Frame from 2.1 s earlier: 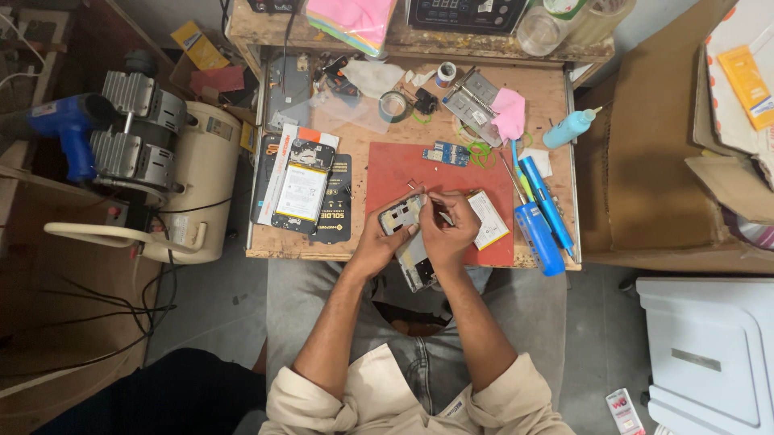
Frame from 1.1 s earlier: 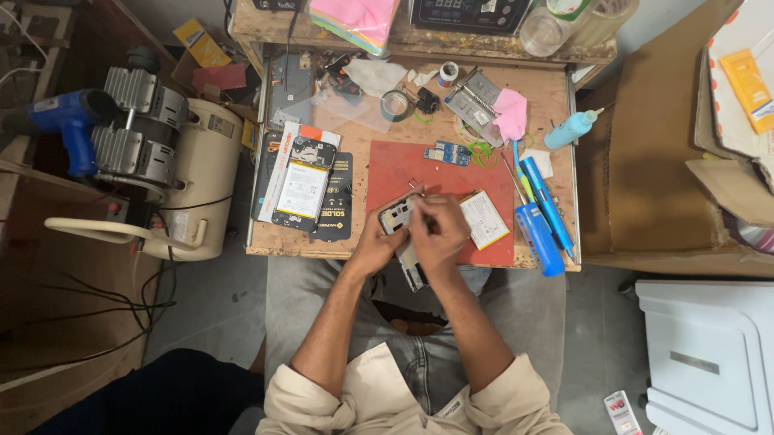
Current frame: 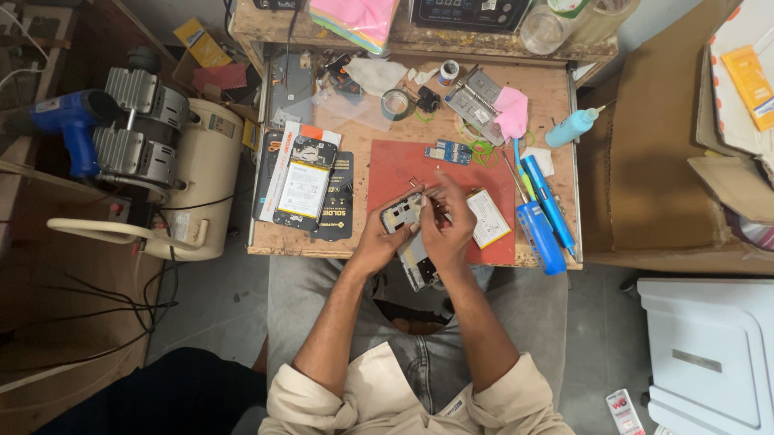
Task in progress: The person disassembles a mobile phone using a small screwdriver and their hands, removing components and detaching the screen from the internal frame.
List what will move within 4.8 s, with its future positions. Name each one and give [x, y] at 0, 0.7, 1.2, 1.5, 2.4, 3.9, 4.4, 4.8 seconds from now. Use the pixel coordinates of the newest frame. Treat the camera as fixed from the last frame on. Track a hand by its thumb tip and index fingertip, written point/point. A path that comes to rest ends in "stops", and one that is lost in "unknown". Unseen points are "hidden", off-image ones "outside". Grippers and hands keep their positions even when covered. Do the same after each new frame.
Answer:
small thin metal screwdriver: [440, 213] hidden hidden hidden [415, 219] [405, 225] stops
left hand: [416, 228]/[420, 191] [414, 230]/[421, 205] [410, 232]/[413, 209] [409, 232]/[406, 204] [413, 222]/[415, 189] [408, 219]/[414, 191] [408, 217]/[416, 196] [408, 225]/[415, 202]
right hand: [425, 198]/[436, 175] [420, 199]/[416, 191] [401, 223]/[389, 213] [411, 216]/[397, 205] [401, 211]/[403, 203] [390, 217]/[392, 211] [392, 213]/[395, 208] [396, 213]/[398, 207]

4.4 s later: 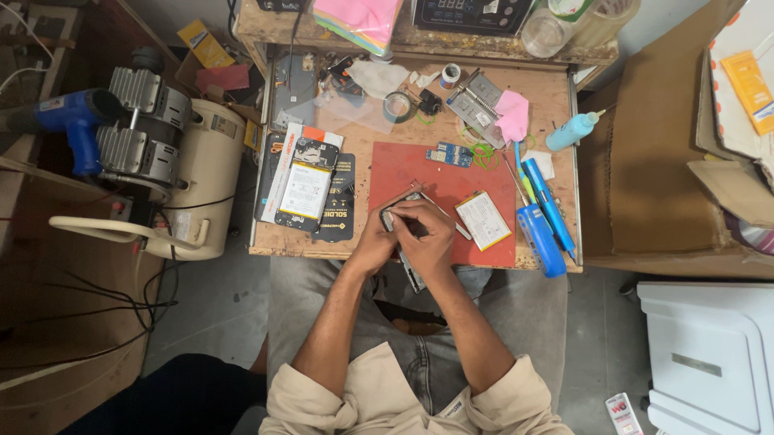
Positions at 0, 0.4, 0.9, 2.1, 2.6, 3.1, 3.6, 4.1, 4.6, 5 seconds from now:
small thin metal screwdriver: [408, 222] [410, 222] [427, 218] [424, 220] [430, 216] [418, 225] [421, 225] [434, 217] [438, 213] [429, 220]
right hand: [394, 214]/[397, 209] [398, 214]/[400, 208] [415, 206]/[421, 203] [409, 209]/[413, 207] [417, 204]/[421, 199] [404, 211]/[409, 212] [406, 211]/[411, 211] [423, 202]/[426, 202] [422, 198]/[426, 198] [415, 202]/[420, 208]

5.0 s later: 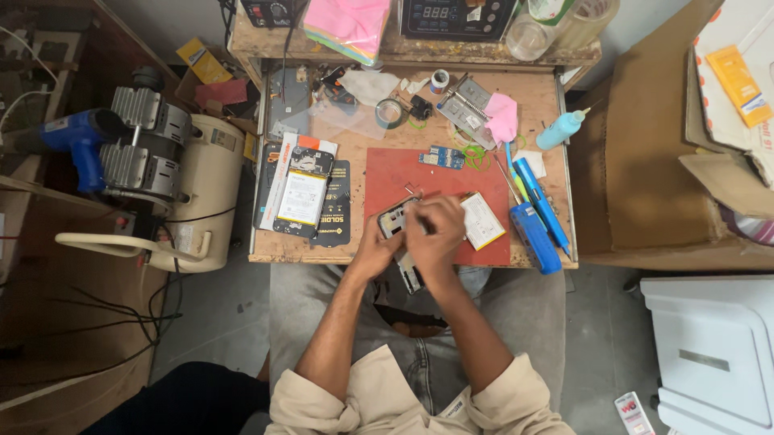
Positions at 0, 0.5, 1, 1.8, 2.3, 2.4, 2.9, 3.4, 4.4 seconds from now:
small thin metal screwdriver: [423, 222] [414, 228] [441, 210] [438, 214] [432, 217] [438, 215] hidden hidden hidden
left hand: [407, 234]/[417, 210] [406, 232]/[413, 207] [414, 229]/[416, 209] [411, 231]/[414, 210] [411, 228]/[413, 202] [410, 230]/[412, 199] [405, 233]/[413, 206] [409, 231]/[413, 206] [405, 234]/[416, 193]
right hand: [409, 206]/[414, 211] [402, 215]/[406, 214] [425, 199]/[428, 187] [423, 199]/[427, 192] [416, 205]/[420, 200] [422, 202]/[426, 198] [412, 224]/[403, 221] [428, 212]/[418, 206] [428, 212]/[435, 209]

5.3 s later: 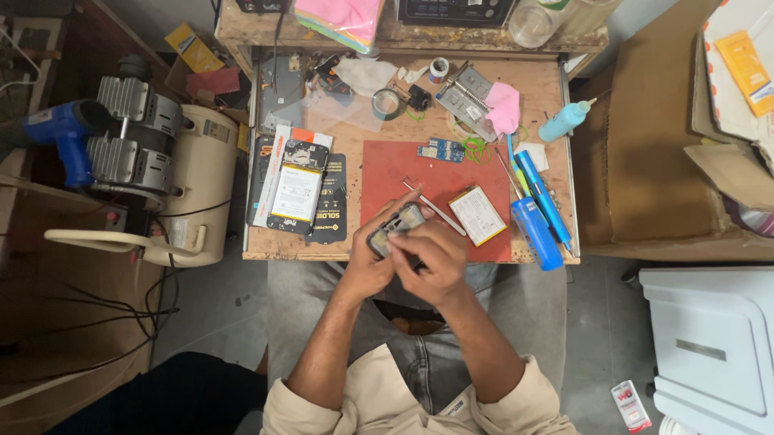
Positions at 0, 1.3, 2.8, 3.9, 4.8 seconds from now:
left hand: [412, 239]/[416, 191] [410, 244]/[419, 199] [398, 226]/[399, 201] [393, 230]/[389, 198] [400, 233]/[399, 204]
right hand: [394, 244]/[400, 240] [422, 210]/[429, 205] [403, 201]/[405, 196] [401, 214]/[390, 209] [408, 200]/[406, 175]

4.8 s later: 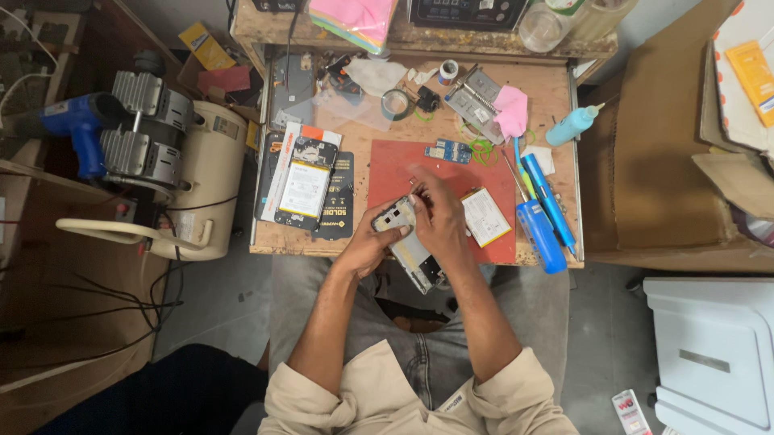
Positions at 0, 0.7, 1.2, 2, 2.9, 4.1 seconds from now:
opened phone frame: [406, 244] [405, 262] [406, 261] [407, 262] [407, 261] [399, 238]
right hand: [415, 196]/[414, 171] [404, 215]/[405, 209] [424, 221]/[425, 216] [405, 216]/[406, 211] [414, 220]/[417, 215] [386, 220]/[386, 214]

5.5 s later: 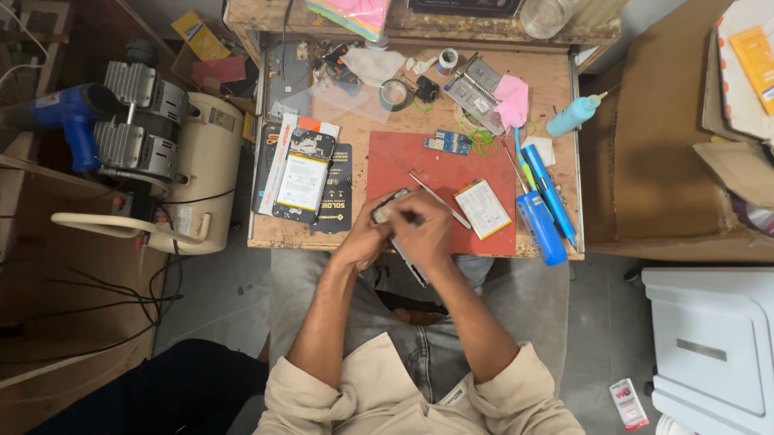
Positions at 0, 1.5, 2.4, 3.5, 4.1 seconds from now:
small thin metal screwdriver: [409, 217] [416, 213] [421, 207] [412, 223] [400, 233]
right hand: [392, 208]/[395, 207] [404, 202]/[406, 196] [409, 192]/[414, 193] [399, 216]/[403, 212] [387, 223]/[387, 222]

